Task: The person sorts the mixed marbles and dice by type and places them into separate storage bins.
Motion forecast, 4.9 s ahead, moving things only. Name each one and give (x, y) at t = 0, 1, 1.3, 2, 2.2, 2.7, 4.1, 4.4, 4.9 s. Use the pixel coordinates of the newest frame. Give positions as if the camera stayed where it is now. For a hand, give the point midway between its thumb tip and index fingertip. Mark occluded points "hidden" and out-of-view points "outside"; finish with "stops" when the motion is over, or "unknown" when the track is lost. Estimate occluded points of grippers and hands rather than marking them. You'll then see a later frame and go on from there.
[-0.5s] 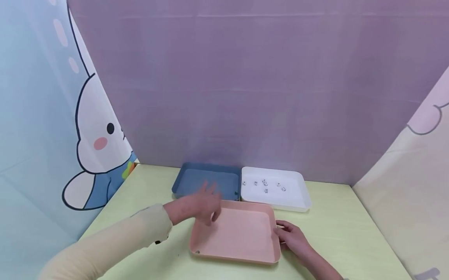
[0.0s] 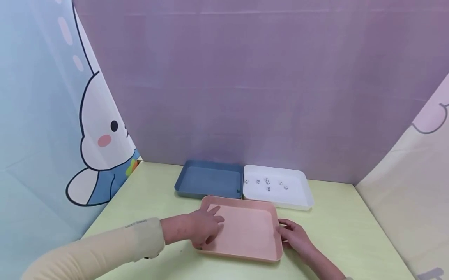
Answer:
small glass marble: hidden hidden hidden (213, 219) (216, 210) (225, 196) (240, 179) (239, 181) hidden
left hand: (200, 243) (211, 251) (209, 246) (210, 222) (214, 213) (223, 198) (240, 180) stops

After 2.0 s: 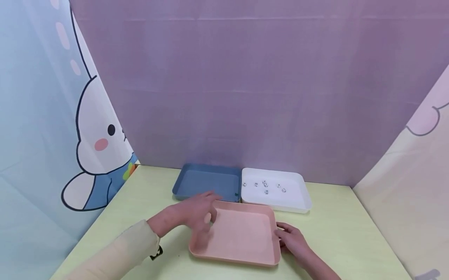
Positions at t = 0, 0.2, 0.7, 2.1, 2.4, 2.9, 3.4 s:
small glass marble: (211, 223) (215, 214) (223, 200) (238, 182) (237, 184) hidden hidden
left hand: (208, 226) (212, 216) (221, 201) (238, 183) (237, 185) (238, 183) (235, 181)

